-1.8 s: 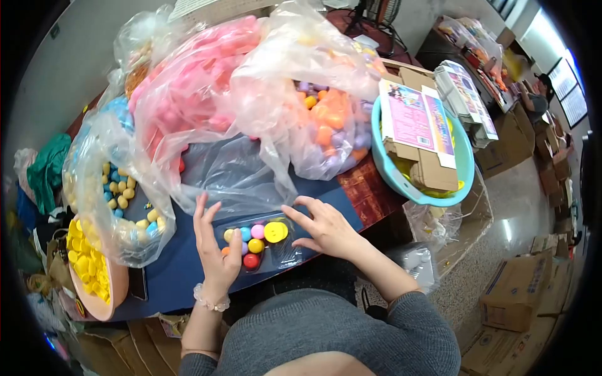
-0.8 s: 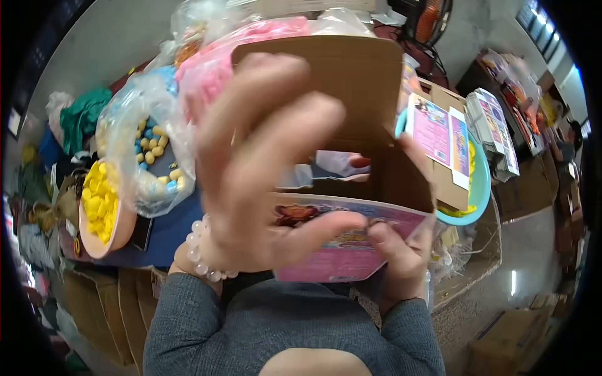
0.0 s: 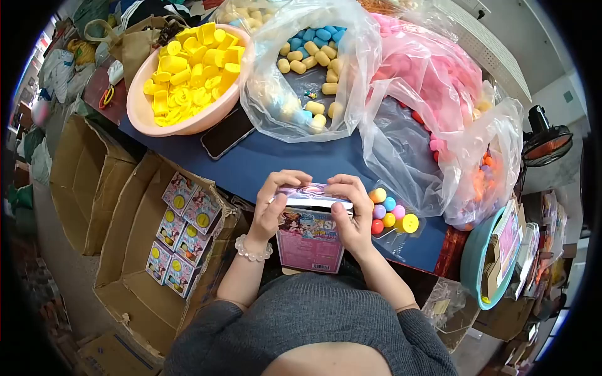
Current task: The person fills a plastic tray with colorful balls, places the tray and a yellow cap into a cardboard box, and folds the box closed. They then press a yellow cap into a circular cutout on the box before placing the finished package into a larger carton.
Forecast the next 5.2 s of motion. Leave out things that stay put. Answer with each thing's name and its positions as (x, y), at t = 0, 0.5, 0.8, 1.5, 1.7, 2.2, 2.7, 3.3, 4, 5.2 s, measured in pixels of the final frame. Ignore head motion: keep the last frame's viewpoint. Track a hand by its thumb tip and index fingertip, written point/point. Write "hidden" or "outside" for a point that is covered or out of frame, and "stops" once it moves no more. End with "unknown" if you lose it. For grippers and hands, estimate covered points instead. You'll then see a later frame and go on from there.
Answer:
pink printed toy box: (310, 228) (314, 223) (301, 212) (325, 180) (320, 189) (328, 183) (384, 198) (402, 220) (403, 215) (394, 209)
clear plastic tray of colorful balls: (395, 221) (395, 221) (395, 221) (395, 221) (395, 221) (375, 215) (382, 224) (330, 203) hidden hidden
left hand: (284, 196)/(300, 187) (314, 234)/(294, 215) (274, 213)/(257, 209) (158, 168)/(156, 153) (343, 261)/(358, 181) (346, 208)/(339, 179) (399, 232)/(392, 193) (416, 263)/(428, 224) (360, 243)/(401, 214) (368, 238)/(400, 207)
right hand: (330, 206)/(329, 189) (334, 222)/(334, 214) (330, 245)/(351, 184) (361, 212)/(348, 187) (352, 221)/(341, 211) (381, 244)/(400, 193) (385, 247)/(410, 200) (402, 220)/(398, 214) (490, 269)/(483, 267) (429, 231)/(435, 221)

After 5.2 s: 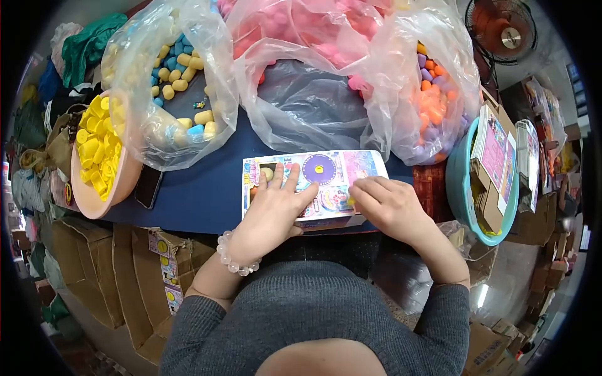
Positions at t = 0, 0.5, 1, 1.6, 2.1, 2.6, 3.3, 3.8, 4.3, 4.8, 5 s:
pink printed toy box: (306, 190) (300, 183) (303, 181) (305, 183) (300, 207) (304, 207) (327, 189) (334, 188) (341, 195) (167, 284) (148, 305)
round yellow knob cap: (352, 200) (352, 202) (326, 144) (322, 151) (318, 195) (319, 192) hidden hidden (345, 165) (181, 277) (164, 312)
left hand: (296, 228)/(316, 183) (289, 219)/(298, 182) (289, 196)/(300, 160) (289, 199)/(299, 161) (305, 246)/(305, 207) (316, 204)/(311, 172) (289, 196)/(295, 158) (316, 220)/(324, 162) (331, 229)/(334, 178) (137, 273)/(142, 245) (132, 312)/(125, 288)
right hand: (361, 200)/(363, 185) (359, 223)/(341, 198) (327, 142)/(327, 141) (321, 148)/(317, 145) (327, 204)/(320, 188) (323, 197)/(321, 176) (363, 175)/(368, 140) (356, 216)/(353, 173) (360, 226)/(343, 197) (227, 297)/(209, 328) (210, 270)/(187, 277)

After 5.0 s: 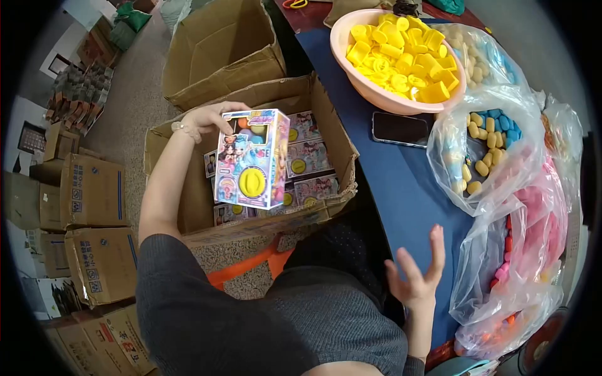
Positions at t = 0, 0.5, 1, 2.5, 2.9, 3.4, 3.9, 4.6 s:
pink printed toy box: (250, 158) (253, 181) (258, 143) hidden hidden hidden hidden hidden
round yellow knob cap: (252, 182) (249, 162) (248, 151) hidden hidden hidden hidden hidden
clear plastic tray: hidden hidden hidden hidden outside (429, 330) (446, 313) (434, 306)
cream capsule ball: hidden hidden hidden hidden hidden hidden (506, 206) (451, 280)
blue capsule ball: hidden hidden hidden hidden hidden hidden (510, 212) (448, 289)
left hand: (230, 138)/(255, 118) (265, 176)/(276, 180) (261, 135)/(252, 136) (468, 222)/(478, 215) (470, 131)/(483, 123) (481, 123)/(479, 112) (504, 222)/(513, 203) (435, 290)/(458, 279)
right hand: (391, 261)/(395, 252) (424, 277)/(428, 262) (417, 308)/(424, 301) outside outside (409, 357)/(406, 348) (438, 331)/(445, 323) (440, 297)/(461, 286)

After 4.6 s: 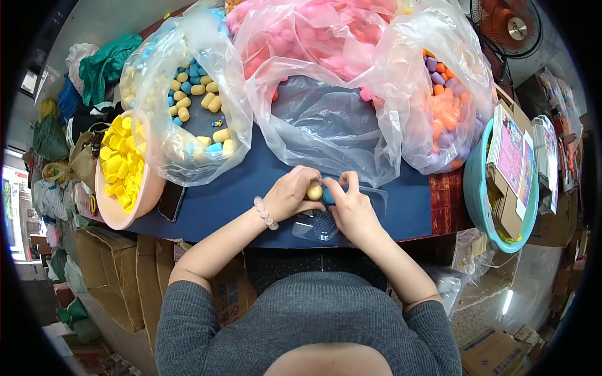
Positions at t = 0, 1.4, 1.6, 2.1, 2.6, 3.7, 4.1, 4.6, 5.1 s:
left hand: (323, 211)/(318, 181) (334, 237)/(326, 226) (335, 240)/(331, 219) (362, 215)/(366, 197) (450, 82)/(450, 71) (307, 228)/(304, 206) (274, 221)/(269, 203) (136, 182)/(131, 179) (113, 172)/(97, 158)
right hand: (335, 206)/(328, 179) (342, 211)/(349, 195) (343, 212)/(352, 195) (431, 53)/(437, 45) (449, 61)/(458, 53) (326, 228)/(319, 211) (356, 226)/(356, 215) (382, 227)/(381, 222) (367, 227)/(365, 224)

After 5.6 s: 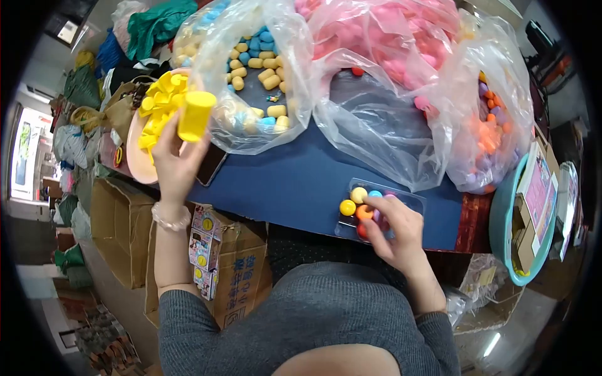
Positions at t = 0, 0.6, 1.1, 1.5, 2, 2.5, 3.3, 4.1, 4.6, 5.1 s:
yellow plastic cylinder: (196, 116) (416, 219) (406, 212) stops
pink printed toy box: (536, 202) (536, 202) (536, 202) (536, 202) hidden (275, 249) (282, 241) (234, 218) (255, 204) (282, 190)
left hand: (206, 132)/(191, 108) (399, 240)/(408, 198) (451, 197)/(469, 174) (533, 194)/(544, 161) unknown
right hand: (362, 222)/(366, 198) (424, 229)/(418, 232) (442, 213)/(445, 224) (533, 278)/(523, 284) unknown

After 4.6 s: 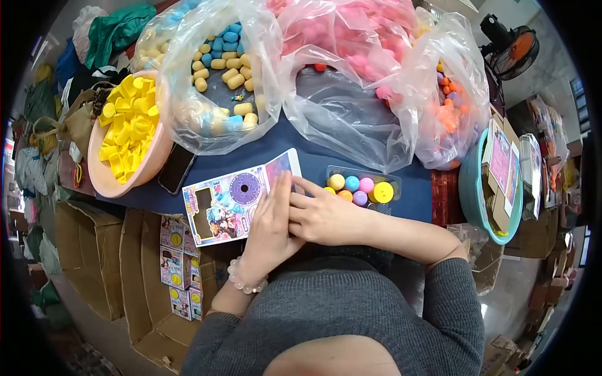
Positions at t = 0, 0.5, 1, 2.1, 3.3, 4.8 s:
clear plastic tray: (363, 189) (353, 198) (369, 196) (375, 214) (348, 202) (370, 200)
cream capsule ball: (336, 181) (337, 183) hidden hidden (325, 185) (347, 187)
blue capsule ball: (352, 183) (354, 184) (356, 179) hidden (340, 186) (363, 188)
red capsule ball: (350, 213) (351, 212) (351, 207) hidden (337, 218) (363, 217)
orange capsule ball: (345, 196) (344, 198) (350, 192) hidden (322, 202) (344, 200)
purple capsule ball: (360, 197) (359, 199) (359, 195) hidden (345, 202) (369, 204)
yellow plastic cylinder: (382, 193) (380, 192) (378, 191) (370, 197) (372, 195) (385, 200)
pink printed toy box: (235, 202) (261, 184) (306, 185) (328, 199) (255, 180) (254, 180)
left hand: (305, 230)/(285, 174) (309, 204)/(302, 171) (363, 207)/(350, 167) (391, 226)/(379, 179) (296, 202)/(284, 162) (347, 231)/(347, 207)
right hand: (301, 228)/(295, 220) (363, 226)/(360, 171) (370, 208)/(383, 168) (379, 189)/(378, 183) (388, 190)/(383, 171) (383, 205)/(381, 187)

